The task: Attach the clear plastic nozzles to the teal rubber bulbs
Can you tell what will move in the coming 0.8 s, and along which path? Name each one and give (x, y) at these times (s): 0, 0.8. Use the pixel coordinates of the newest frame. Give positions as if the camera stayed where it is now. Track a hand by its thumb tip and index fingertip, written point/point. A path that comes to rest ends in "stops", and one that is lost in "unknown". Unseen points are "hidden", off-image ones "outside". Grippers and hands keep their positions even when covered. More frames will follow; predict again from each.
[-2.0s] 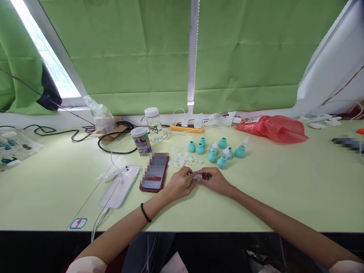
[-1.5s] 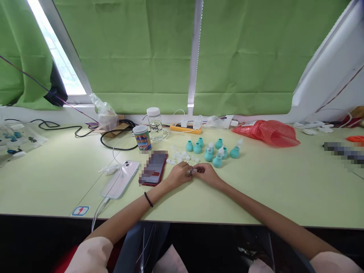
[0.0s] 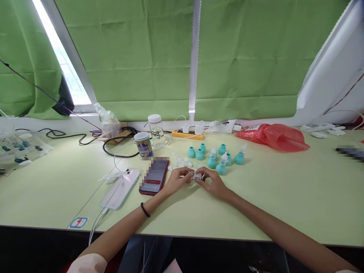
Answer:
clear plastic nozzle: (197, 177) (181, 171)
left hand: (194, 175)/(196, 174) (187, 169)/(190, 169)

